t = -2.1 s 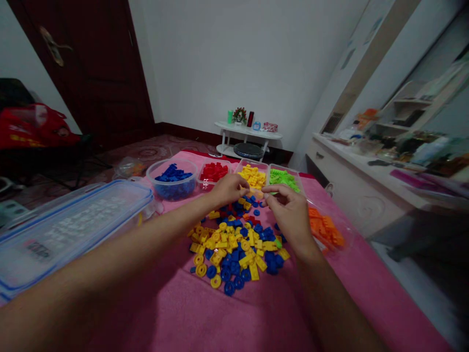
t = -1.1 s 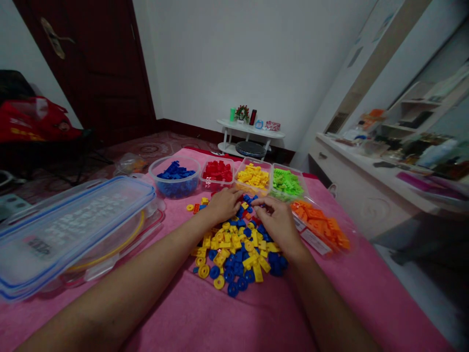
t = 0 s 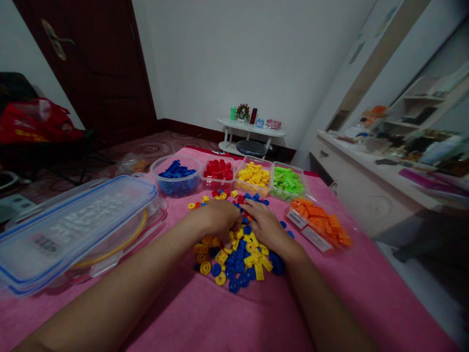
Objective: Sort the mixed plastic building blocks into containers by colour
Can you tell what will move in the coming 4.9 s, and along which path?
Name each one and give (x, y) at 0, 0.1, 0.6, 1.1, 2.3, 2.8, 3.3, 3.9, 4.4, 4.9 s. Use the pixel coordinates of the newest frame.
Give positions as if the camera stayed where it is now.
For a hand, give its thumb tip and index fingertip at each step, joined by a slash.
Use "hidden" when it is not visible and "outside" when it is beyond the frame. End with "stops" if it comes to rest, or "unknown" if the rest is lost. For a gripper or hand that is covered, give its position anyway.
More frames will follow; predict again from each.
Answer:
left hand: (228, 244)/(236, 234) (231, 241)/(234, 232) (243, 198)/(243, 202) (252, 193)/(256, 199) (255, 188)/(258, 191) (262, 185)/(262, 184) (235, 206)/(240, 203) (238, 207)/(244, 206) (246, 230)/(254, 223) (252, 210)/(249, 211)
right hand: (254, 220)/(241, 205) (253, 220)/(242, 210) (259, 206)/(255, 200) (258, 200)/(249, 197) (287, 185)/(282, 179) (274, 199)/(270, 195) (269, 211)/(261, 209) (265, 207)/(261, 204) (263, 215)/(259, 211) (268, 216)/(260, 208)

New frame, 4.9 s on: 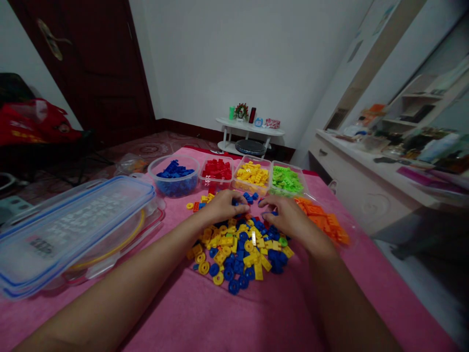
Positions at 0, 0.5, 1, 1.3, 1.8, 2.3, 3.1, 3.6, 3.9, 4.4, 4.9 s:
handful of blue blocks: (237, 203) (240, 204) (240, 206) (206, 157) hidden hidden hidden hidden hidden hidden hidden
left hand: (250, 210)/(247, 211) (244, 192)/(250, 199) (249, 191)/(252, 197) (211, 149)/(213, 151) (231, 183)/(235, 182) (252, 207)/(261, 202) (234, 195)/(234, 198) (218, 220)/(227, 219) (232, 215)/(237, 212) (246, 188)/(255, 198) (251, 204)/(257, 202)
right hand: (267, 215)/(258, 208) (268, 220)/(264, 219) (258, 197)/(255, 190) (268, 191)/(266, 189) (261, 204)/(257, 195) (262, 215)/(257, 197) (259, 227)/(256, 222) (243, 220)/(236, 210) (249, 208)/(246, 201) (248, 202)/(246, 189) (254, 209)/(247, 199)

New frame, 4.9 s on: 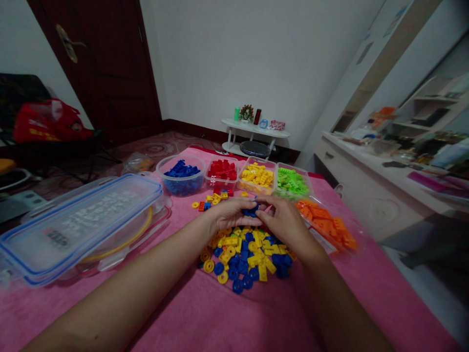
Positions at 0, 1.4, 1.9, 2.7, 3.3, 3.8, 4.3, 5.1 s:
left hand: (257, 205)/(263, 203) (222, 191)/(223, 189) (233, 199)/(233, 190) (235, 204)/(237, 206) (238, 208)/(245, 205) (240, 203)/(244, 201) (215, 166)/(214, 163) (230, 177)/(231, 180)
right hand: (260, 210)/(253, 200) (241, 228)/(227, 219) (239, 228)/(228, 219) (241, 221)/(232, 217) (258, 208)/(251, 205) (255, 209)/(249, 207) stops

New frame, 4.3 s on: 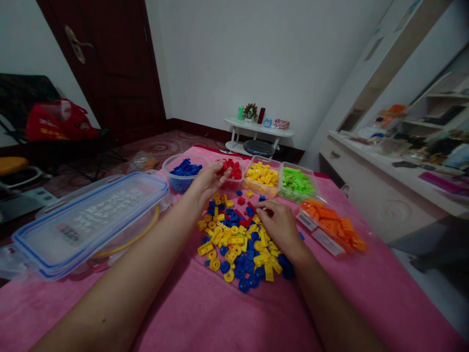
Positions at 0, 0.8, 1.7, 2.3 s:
left hand: (221, 165)/(220, 161) (236, 176)/(236, 179) (246, 208)/(257, 197) (248, 204)/(242, 207)

